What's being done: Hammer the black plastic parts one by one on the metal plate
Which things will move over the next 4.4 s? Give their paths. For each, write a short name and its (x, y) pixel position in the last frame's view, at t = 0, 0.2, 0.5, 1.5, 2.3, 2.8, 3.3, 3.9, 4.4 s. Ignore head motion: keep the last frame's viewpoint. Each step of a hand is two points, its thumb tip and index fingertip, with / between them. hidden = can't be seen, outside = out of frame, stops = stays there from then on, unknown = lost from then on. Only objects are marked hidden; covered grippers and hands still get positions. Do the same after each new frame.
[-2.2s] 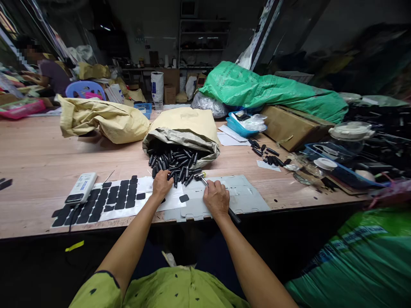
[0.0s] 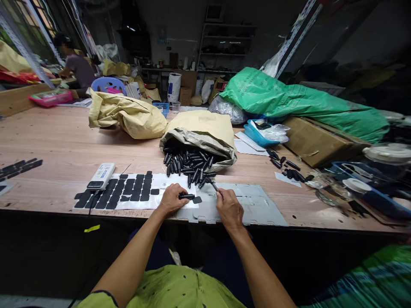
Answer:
small hammer with black handle: (224, 199) (233, 200) (233, 201) (232, 202) (232, 202) (229, 199) (203, 214) (207, 216) (238, 201)
black plastic part: (186, 197) (187, 196) (186, 194) (210, 224) hidden hidden hidden hidden hidden
black plastic part: hidden hidden hidden hidden (185, 191) (188, 198) (185, 197) (187, 199) (187, 200)
left hand: (187, 199)/(187, 196) (187, 197)/(188, 196) (188, 194)/(188, 194) (210, 225)/(212, 224) (184, 194)/(185, 191) (186, 200)/(187, 197) stops
right hand: (219, 193)/(217, 190) (226, 191)/(226, 189) (225, 192)/(226, 190) (225, 192)/(226, 190) (225, 191)/(225, 189) (224, 191)/(224, 191) (200, 209)/(195, 199) (203, 209)/(199, 199) (231, 192)/(229, 187)

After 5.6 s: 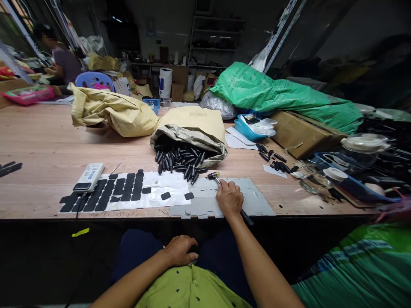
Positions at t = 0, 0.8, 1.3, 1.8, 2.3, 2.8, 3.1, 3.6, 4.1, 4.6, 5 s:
small hammer with black handle: (228, 197) (228, 197) (229, 196) (201, 200) (199, 201) (216, 195) (225, 196) stops
black plastic part: hidden (156, 168) (181, 190) (181, 191) (180, 190) (181, 191) (181, 190) (181, 186) (194, 249) hidden hidden
left hand: (197, 260)/(200, 249) (158, 170)/(156, 170) (180, 193)/(179, 190) (179, 193)/(180, 190) (179, 193)/(180, 191) (179, 193)/(179, 191) (180, 192)/(179, 191) (177, 184)/(176, 192) (192, 249)/(189, 251) (197, 213)/(199, 211) (159, 156)/(156, 154)
right hand: (221, 186)/(221, 181) (220, 186)/(221, 181) (221, 186)/(223, 186) (196, 195)/(193, 195) (194, 196)/(190, 196) (210, 187)/(208, 186) (218, 187)/(219, 186) stops

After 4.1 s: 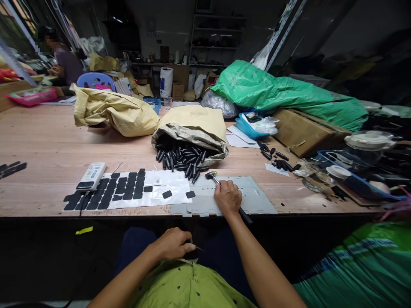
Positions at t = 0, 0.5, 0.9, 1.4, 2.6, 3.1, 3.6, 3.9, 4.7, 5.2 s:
small hammer with black handle: (226, 196) (226, 195) (227, 196) (226, 195) (225, 195) (199, 214) (194, 211) (197, 213) (230, 197) (230, 197)
black plastic part: hidden hidden (157, 153) (160, 157) (180, 194) (179, 197) (178, 196) (178, 197) (196, 220) hidden
left hand: (193, 247)/(191, 249) (199, 211)/(200, 210) (161, 155)/(157, 153) (162, 159)/(161, 158) (179, 196)/(180, 193) (180, 201)/(181, 197) (180, 202)/(180, 199) (181, 202)/(181, 197) (193, 221)/(192, 220) (200, 260)/(202, 243)
right hand: (218, 185)/(220, 184) (218, 185)/(220, 185) (218, 185)/(220, 184) (219, 185)/(220, 184) (219, 185)/(222, 186) (195, 207)/(191, 205) (191, 208)/(186, 196) (195, 210)/(189, 198) (223, 187)/(223, 183) (223, 187)/(223, 182)

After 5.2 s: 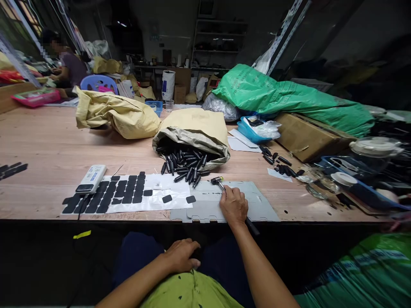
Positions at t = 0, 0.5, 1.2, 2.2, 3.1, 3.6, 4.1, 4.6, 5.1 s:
small hammer with black handle: (232, 202) (232, 203) (232, 201) (200, 215) (228, 201) (229, 201) (229, 202) (229, 201) (222, 199)
black plastic part: hidden (163, 166) (184, 199) (181, 199) (183, 200) (196, 252) hidden hidden hidden
black plastic part: hidden hidden hidden hidden hidden hidden hidden (176, 184) (181, 200)
left hand: (199, 268)/(203, 250) (165, 168)/(162, 168) (182, 202)/(182, 198) (182, 202)/(183, 199) (183, 201)/(183, 201) (193, 255)/(194, 253) (190, 192)/(192, 188) (176, 186)/(175, 185) (180, 203)/(180, 200)
right hand: (225, 192)/(224, 186) (225, 192)/(224, 186) (225, 192)/(226, 191) (197, 211)/(193, 207) (221, 192)/(222, 189) (221, 192)/(222, 189) (221, 191)/(222, 189) (221, 191)/(222, 189) (217, 193)/(217, 193)

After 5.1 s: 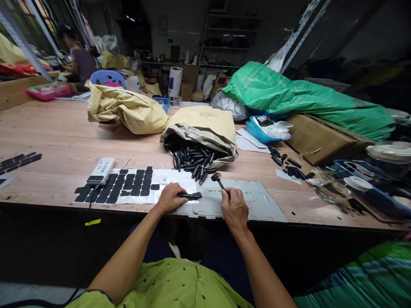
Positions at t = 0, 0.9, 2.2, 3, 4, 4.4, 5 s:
small hammer with black handle: (228, 197) (205, 213) hidden (233, 200) (236, 199) (219, 204) (209, 208)
black plastic part: (187, 196) (187, 196) (206, 253) hidden hidden hidden hidden
black plastic part: hidden hidden hidden (175, 163) (190, 194) stops
left hand: (186, 199)/(186, 195) (186, 198)/(186, 196) (206, 256)/(205, 253) (180, 164)/(176, 165) (189, 197)/(190, 194) stops
right hand: (223, 191)/(223, 191) (201, 209)/(197, 205) unknown

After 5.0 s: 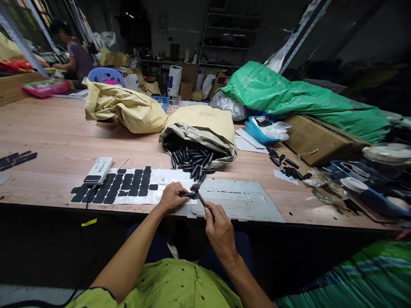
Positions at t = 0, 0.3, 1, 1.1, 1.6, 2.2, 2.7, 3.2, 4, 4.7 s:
small hammer with black handle: (207, 209) (209, 211) (235, 193) (236, 192) (235, 193) (236, 192) (236, 193) (236, 192) (199, 211) (205, 209)
black plastic part: (187, 195) (187, 194) (186, 189) (185, 189) (187, 244) hidden hidden hidden hidden hidden
black plastic part: hidden hidden hidden hidden hidden hidden (169, 158) (189, 195) (184, 194) (188, 196)
left hand: (187, 197)/(189, 195) (187, 197)/(188, 195) (187, 191)/(187, 191) (185, 189)/(186, 190) (191, 250)/(191, 249) (201, 188)/(201, 191) (171, 162)/(169, 165) (189, 197)/(189, 194) stops
right hand: (208, 210)/(203, 203) (210, 211)/(206, 206) (231, 187)/(232, 184) (231, 188)/(232, 185) (231, 187)/(232, 185) (231, 187)/(232, 186) (231, 186)/(232, 185) (231, 187)/(233, 186) (199, 212)/(195, 212) (205, 210)/(202, 210)

